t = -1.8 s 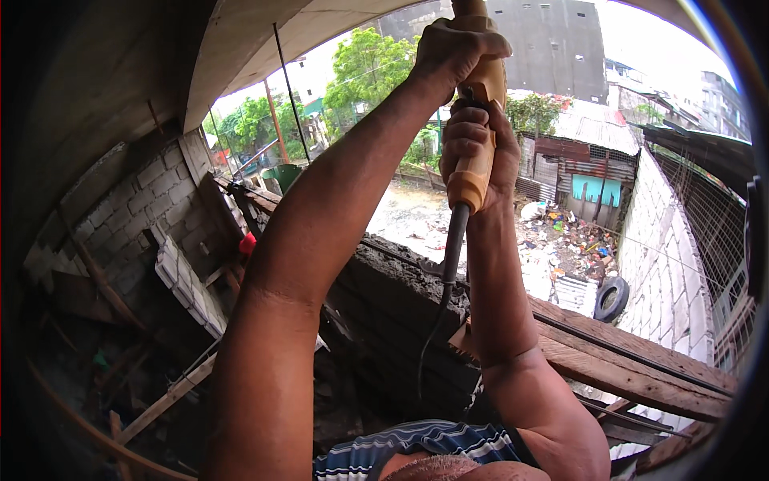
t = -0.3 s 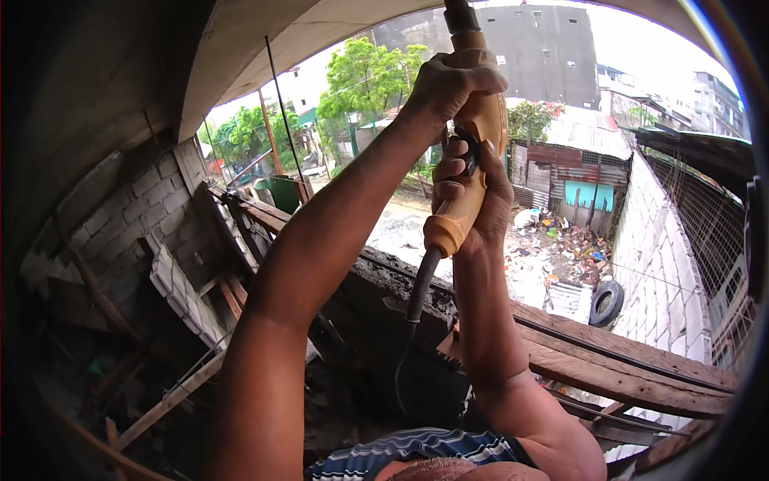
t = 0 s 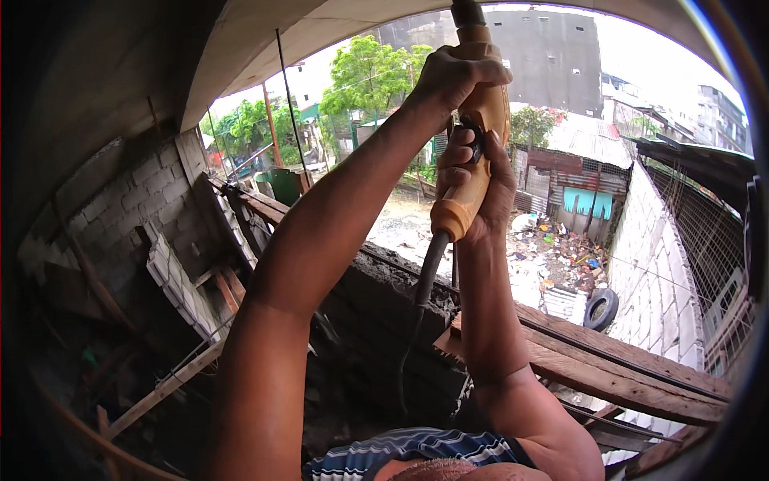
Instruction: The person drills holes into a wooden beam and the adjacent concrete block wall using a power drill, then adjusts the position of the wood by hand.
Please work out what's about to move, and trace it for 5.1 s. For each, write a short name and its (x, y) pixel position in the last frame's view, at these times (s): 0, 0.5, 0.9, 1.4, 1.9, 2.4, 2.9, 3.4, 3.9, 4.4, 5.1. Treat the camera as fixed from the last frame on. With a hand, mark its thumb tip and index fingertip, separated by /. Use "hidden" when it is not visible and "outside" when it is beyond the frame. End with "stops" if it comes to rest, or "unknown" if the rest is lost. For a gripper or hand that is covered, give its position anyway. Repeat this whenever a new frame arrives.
yellow corded power drill: (483, 123) (477, 104) (478, 106) (519, 152) (450, 218) (295, 375) (336, 401) (357, 413) (317, 413) (318, 423) (288, 393)
left hand: (503, 74)/(498, 66) (500, 58)/(493, 51) (499, 57)/(496, 52) (495, 83)/(495, 66) unknown
right hand: (494, 131)/(467, 115) (487, 115)/(461, 97) (488, 113)/(464, 99) (481, 153)/(459, 134) (403, 250)/(383, 246) (327, 385)/(329, 382) (370, 419)/(369, 418) (357, 421)/(360, 426) (425, 428)/(428, 423) (487, 446)/(494, 440) (471, 442)/(475, 439)

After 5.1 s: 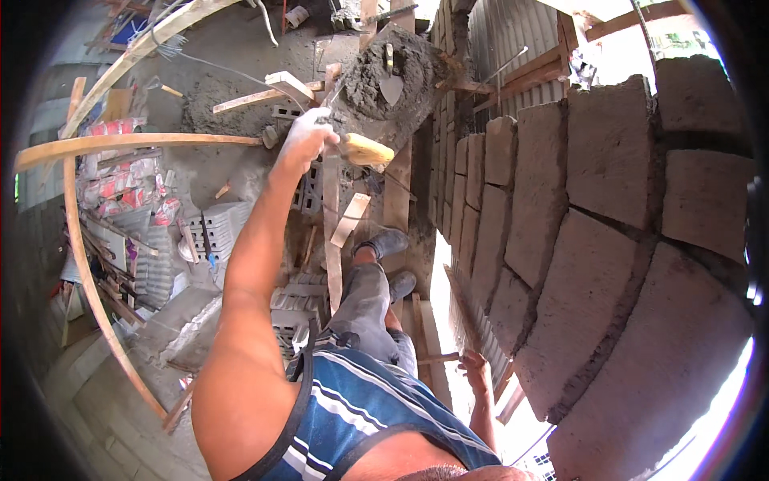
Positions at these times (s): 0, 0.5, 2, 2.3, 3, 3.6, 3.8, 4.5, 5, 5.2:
yellow corded power drill: (363, 150) (354, 107) (337, 119) (352, 131) (356, 142) stops
left hand: (330, 132)/(332, 112) (332, 108)/(333, 87) (342, 116)/(342, 119) (320, 105)/(321, 105) (402, 173)/(398, 165) (614, 247)/(610, 164) unknown
right hand: (462, 355)/(466, 348) (462, 353)/(464, 347) (460, 347)/(463, 341) (458, 344)/(461, 338) (467, 357)/(470, 349) (480, 406)/(489, 384) (472, 454)/(488, 430) outside outside outside

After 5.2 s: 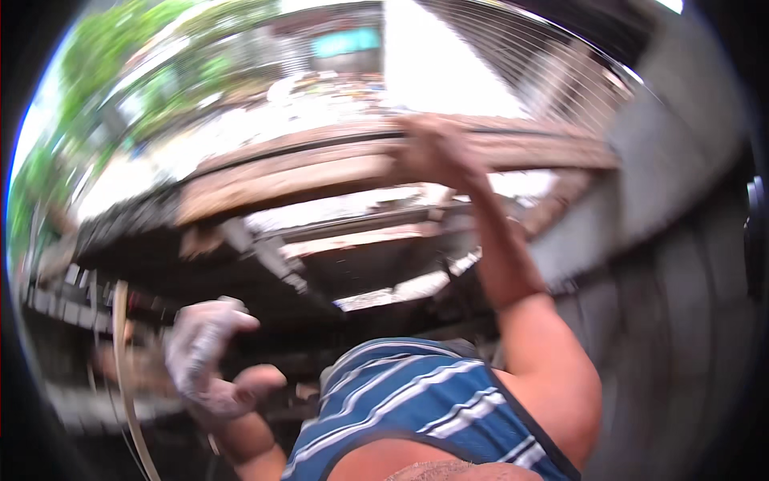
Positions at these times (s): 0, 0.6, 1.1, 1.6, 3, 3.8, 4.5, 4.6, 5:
left hand: (288, 391)/(249, 307) (280, 130)/(263, 114) (276, 138)/(261, 123) (268, 156)/(263, 158) (336, 151)/(313, 141) (350, 147)/(324, 141) (354, 133)/(322, 124) (349, 121)/(317, 125) (328, 116)/(301, 126)
right hand: (409, 149)/(412, 128) (419, 238)/(432, 204) (473, 382)/(478, 381) (467, 334)/(471, 335) (484, 114)/(482, 104) (487, 147)/(483, 115) (485, 122)/(483, 107) (486, 118)/(483, 104) (466, 119)/(465, 105)

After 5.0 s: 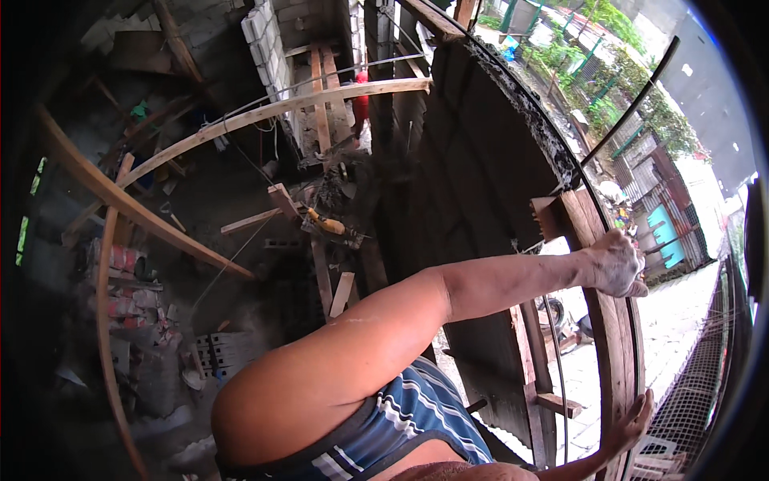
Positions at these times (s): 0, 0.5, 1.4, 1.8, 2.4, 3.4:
left hand: (641, 293)/(626, 265) (647, 283)/(637, 249) (650, 276)/(631, 251) (646, 276)/(632, 249) (646, 280)/(631, 253) (623, 224)/(619, 207)
right hand: (642, 397)/(650, 389) (639, 393)/(647, 383) (639, 391)/(647, 381) (640, 391)/(647, 381) (640, 392)/(648, 382) (546, 425)/(564, 422)

